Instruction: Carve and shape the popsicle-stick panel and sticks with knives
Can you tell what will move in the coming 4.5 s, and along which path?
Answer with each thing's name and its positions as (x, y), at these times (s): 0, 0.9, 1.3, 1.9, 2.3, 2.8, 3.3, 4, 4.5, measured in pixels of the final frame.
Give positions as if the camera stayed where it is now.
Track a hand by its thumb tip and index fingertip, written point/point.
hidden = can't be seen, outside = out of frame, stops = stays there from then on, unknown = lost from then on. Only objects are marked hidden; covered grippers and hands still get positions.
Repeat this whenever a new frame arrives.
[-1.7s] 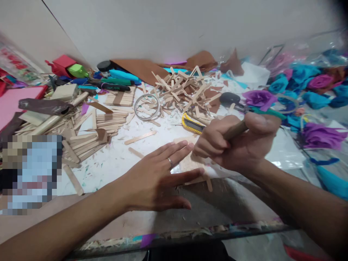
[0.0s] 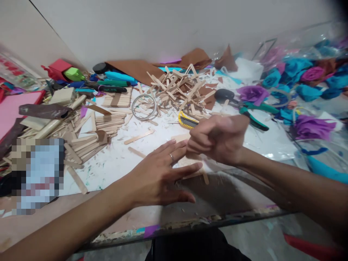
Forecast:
olive-handled carving knife: (215, 133) (215, 136) (296, 121) (229, 131) (217, 129) (218, 134) (258, 120) (227, 129) (219, 133)
right hand: (216, 108)/(221, 140) (231, 115)/(217, 146) unknown

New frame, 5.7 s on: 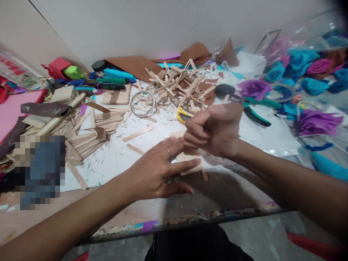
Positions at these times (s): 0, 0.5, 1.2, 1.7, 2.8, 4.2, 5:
olive-handled carving knife: (209, 125) (210, 127) (220, 125) (217, 119) (217, 110) (239, 103) (235, 110)
left hand: (193, 194)/(203, 164) (192, 195)/(204, 164) (192, 194)/(204, 164) (192, 195)/(204, 164) (191, 195)/(203, 164) (190, 195)/(201, 161) (181, 172)/(184, 152)
right hand: (205, 98)/(214, 137) (213, 102)/(218, 139) (228, 100)/(227, 137) (224, 85)/(222, 131) (230, 72)/(220, 124) (276, 49)/(240, 121) (268, 56)/(237, 126)

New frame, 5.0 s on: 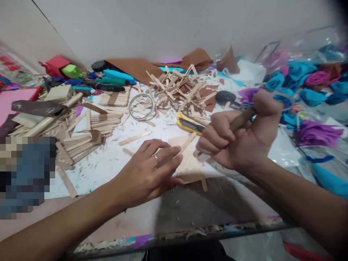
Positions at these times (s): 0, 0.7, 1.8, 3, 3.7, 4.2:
olive-handled carving knife: (240, 121) (263, 107) (248, 119) (255, 121) (250, 125) (245, 132)
wooden popsicle stick: (187, 144) (190, 157) (160, 129) stops
wooden popsicle stick: hidden hidden hidden (174, 158) (188, 158) (188, 160)
left hand: (179, 181)/(183, 160) (166, 166)/(170, 165) (110, 124)/(115, 126) (173, 173)/(179, 170) (179, 209)/(191, 169) (179, 215)/(195, 175)
right hand: (279, 68)/(241, 138) (310, 61)/(261, 124) (259, 92)/(242, 138) (292, 76)/(244, 139) (301, 73)/(246, 144) (296, 78)/(245, 149)

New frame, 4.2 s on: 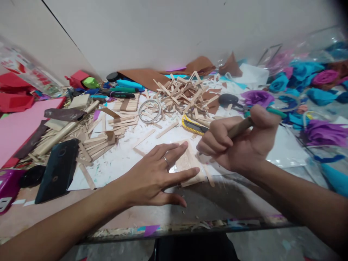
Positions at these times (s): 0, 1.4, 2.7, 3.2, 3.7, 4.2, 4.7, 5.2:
olive-handled carving knife: (238, 129) (221, 141) (211, 150) (209, 143) (293, 128) (221, 147) (225, 146) (231, 139)
left hand: (184, 209)/(199, 172) (183, 212)/(203, 177) (187, 213)/(203, 178) (187, 211)/(203, 178) (187, 209)/(199, 177) (146, 137)/(139, 139) (124, 128)/(128, 130) (168, 150)/(168, 151)
right hand: (272, 85)/(241, 145) (221, 117)/(227, 151) (206, 128)/(216, 157) (215, 112)/(216, 154) (256, 127)/(260, 160) (219, 138)/(225, 157) (225, 132)/(229, 156) (231, 121)/(233, 152)

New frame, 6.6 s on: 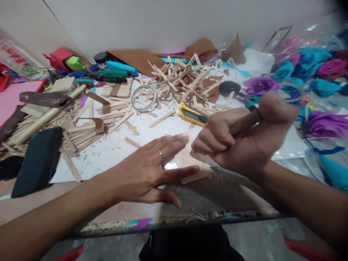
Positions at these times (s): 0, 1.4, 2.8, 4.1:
olive-handled carving knife: (244, 124) (225, 132) hidden (215, 141)
popsicle-stick panel: (191, 160) (190, 168) stops
left hand: (179, 207)/(200, 172) (181, 208)/(200, 173) (187, 211)/(199, 173) (186, 207)/(200, 170)
right hand: (267, 83)/(243, 143) (248, 86)/(231, 146) unknown

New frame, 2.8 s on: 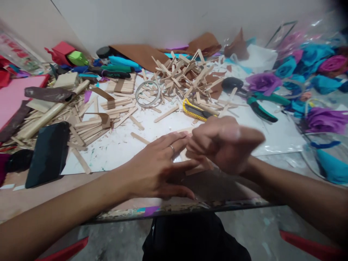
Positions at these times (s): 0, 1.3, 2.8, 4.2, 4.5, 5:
olive-handled carving knife: hidden (221, 131) (229, 122) (221, 132) (215, 131) (231, 138)
left hand: (191, 199)/(202, 164) (190, 195)/(203, 162) (191, 191)/(202, 160) (193, 194)/(201, 162) stops

